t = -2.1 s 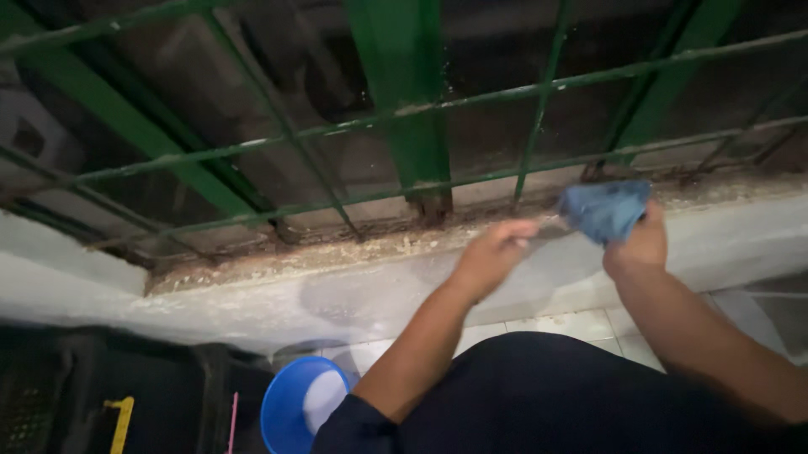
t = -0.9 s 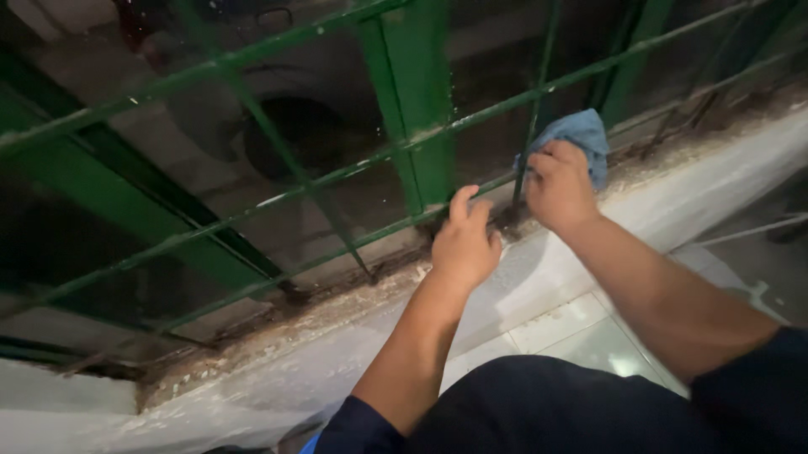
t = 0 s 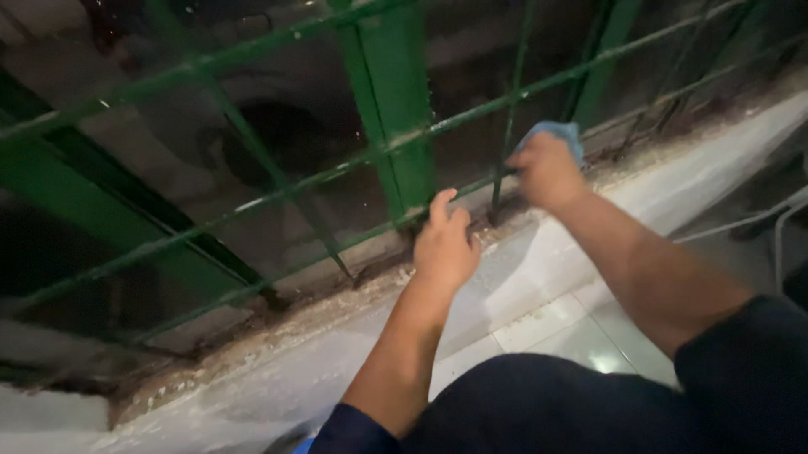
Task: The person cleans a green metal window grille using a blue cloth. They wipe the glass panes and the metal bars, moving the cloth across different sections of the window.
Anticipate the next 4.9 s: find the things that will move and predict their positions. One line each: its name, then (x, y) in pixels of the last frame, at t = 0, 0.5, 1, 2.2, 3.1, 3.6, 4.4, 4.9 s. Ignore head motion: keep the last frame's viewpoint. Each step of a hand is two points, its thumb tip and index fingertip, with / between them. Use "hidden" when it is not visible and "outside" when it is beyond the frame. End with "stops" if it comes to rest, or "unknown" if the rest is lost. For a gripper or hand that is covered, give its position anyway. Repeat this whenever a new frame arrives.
blue cloth: (553, 139) (485, 261) (519, 166) (513, 275) (546, 344) (594, 237) (547, 91) (511, 147)
left hand: (473, 239)/(467, 226) (488, 254)/(469, 230) (509, 190)/(503, 150) (493, 237)/(496, 244) (593, 345)/(591, 273) (543, 248)/(551, 226) (469, 155)/(470, 130) (463, 160)/(465, 140)
right hand: (528, 170)/(517, 163) (515, 241)/(493, 227) (529, 261)/(512, 252) (531, 266)/(516, 250) (612, 236)/(597, 220) (624, 196)/(599, 190) (509, 132)/(500, 110) (503, 209)/(487, 189)

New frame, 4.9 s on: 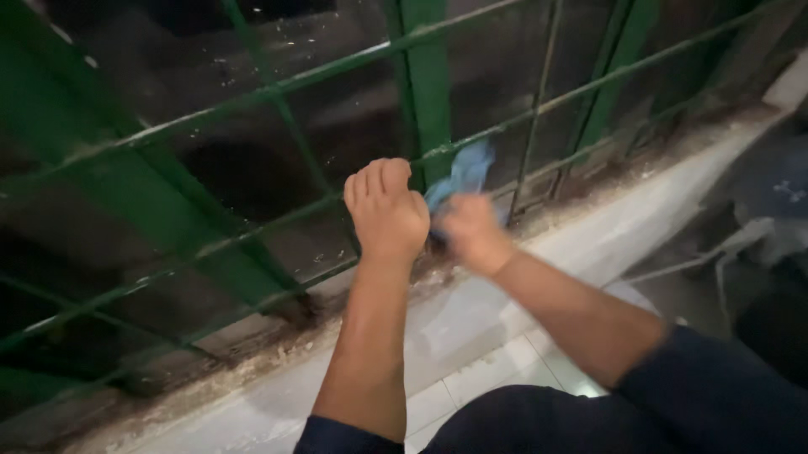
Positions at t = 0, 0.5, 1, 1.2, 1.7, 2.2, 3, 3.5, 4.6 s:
blue cloth: (462, 180) (468, 190) (575, 201) (538, 167) (542, 164) (563, 93) outside outside (517, 31)
left hand: (408, 194)/(408, 175) (409, 189)/(406, 173) (480, 228)/(486, 210) (502, 221)/(496, 173) (504, 236)/(499, 179) (497, 243)/(493, 185) (517, 154)/(522, 132) (483, 180)/(471, 122) (497, 189)/(482, 131)
right hand: (457, 238)/(441, 219) (465, 239)/(458, 236) (604, 172)/(608, 152) (531, 190)/(529, 162) (536, 195)/(527, 177) (540, 123)/(548, 82) outside outside (535, 65)/(510, 24)

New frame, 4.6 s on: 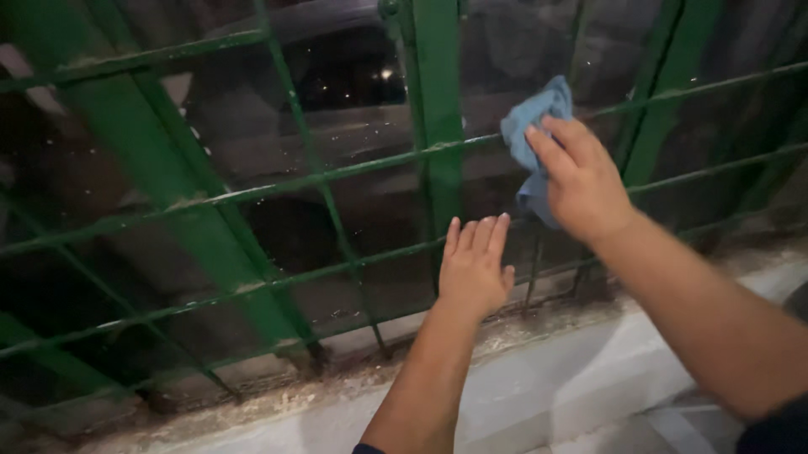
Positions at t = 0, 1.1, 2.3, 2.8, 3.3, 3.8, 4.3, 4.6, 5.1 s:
blue cloth: (538, 141) (552, 298) (568, 344) (565, 337) (562, 334) (532, 323) (553, 303) (546, 302) (546, 301)
left hand: (511, 268)/(503, 216) (488, 247)/(511, 220) (474, 317)/(464, 285) (469, 330)/(468, 299) (441, 306)/(459, 302) (542, 333)/(544, 324) (510, 315)/(503, 286) (506, 320)/(493, 290) (512, 325)/(515, 301)
right hand: (552, 169)/(532, 136) (609, 294)/(588, 279) (673, 274)/(654, 264) (658, 334)/(652, 317) (660, 273)/(652, 288) (577, 328)/(558, 337) (557, 297)/(557, 294) (553, 278)/(546, 267) (556, 273)/(566, 278)

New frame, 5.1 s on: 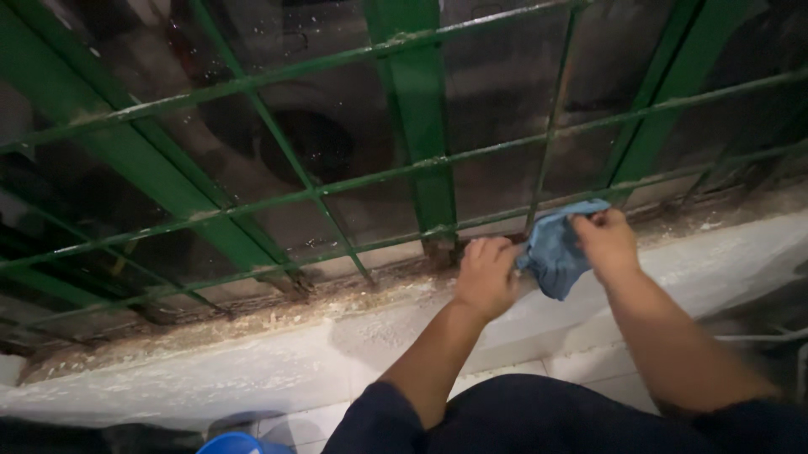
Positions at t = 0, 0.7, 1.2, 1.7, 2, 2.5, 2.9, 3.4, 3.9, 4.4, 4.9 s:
blue cloth: (557, 247) (557, 226) (552, 234) (550, 242) (581, 230) (597, 259) (590, 291) (575, 176) (587, 178) (559, 181) (570, 183)
left hand: (514, 274)/(520, 248) (513, 253)/(508, 207) (514, 255)/(505, 208) (508, 259)/(505, 209) (504, 255)/(506, 216) (522, 254)/(564, 272) (559, 254)/(603, 249) (528, 227)/(522, 209) (520, 253)/(512, 219) (523, 253)/(512, 216) (514, 245)/(510, 212)
right hand: (571, 217)/(583, 222) (592, 218)/(584, 220) (560, 220)/(565, 210) (558, 218)/(564, 211) (630, 208)/(632, 193) (653, 213)/(625, 209) (602, 283)/(599, 262) (605, 154)/(614, 148) (624, 147)/(617, 148) (571, 169)/(568, 176) (584, 159)/(589, 170)

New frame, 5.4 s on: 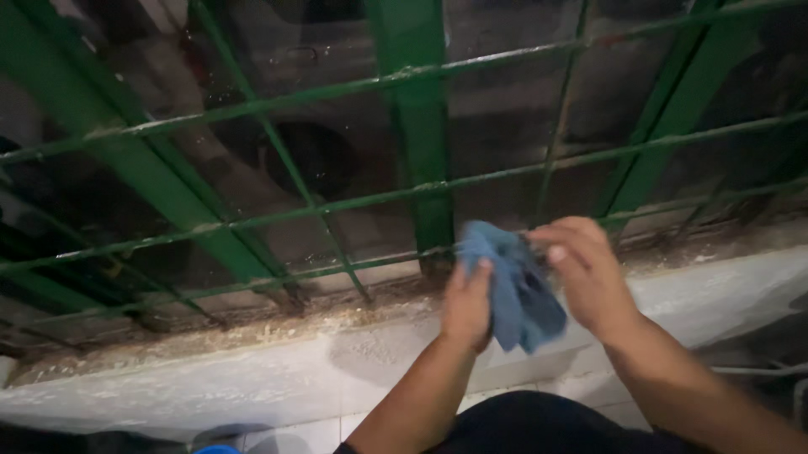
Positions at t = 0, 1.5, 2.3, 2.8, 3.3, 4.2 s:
blue cloth: (513, 285) (488, 215) (495, 209) (573, 317) (509, 222) (494, 234)
left hand: (491, 262)/(497, 249) (528, 250)/(499, 204) (518, 235)/(509, 223) (564, 294)/(562, 269) (463, 284)/(468, 267) (462, 277)/(470, 266)
right hand: (552, 253)/(538, 239) (535, 246)/(533, 217) (545, 240)/(536, 211) (577, 288)/(569, 274) (473, 259)/(469, 228) (484, 240)/(486, 210)

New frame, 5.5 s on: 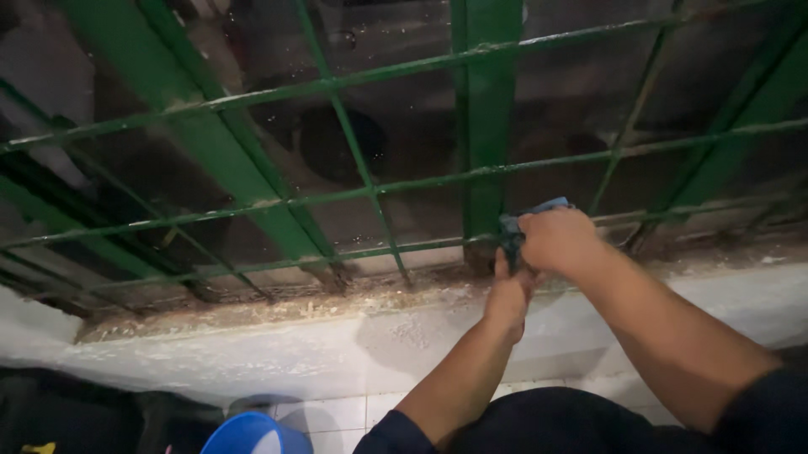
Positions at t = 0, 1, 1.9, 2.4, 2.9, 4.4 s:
blue cloth: (528, 224) (584, 222) (593, 272) (580, 305) (604, 260) (598, 289)
left hand: (528, 264)/(504, 252) (522, 257)/(497, 222) (572, 267)/(561, 236) (573, 285)/(582, 273) (560, 288)/(561, 274) (587, 301)/(575, 249)
right hand: (531, 244)/(526, 235) (632, 183)/(618, 178) (611, 258)/(598, 231) (593, 313)/(566, 307) (635, 251)/(611, 239) (638, 277)/(616, 263)

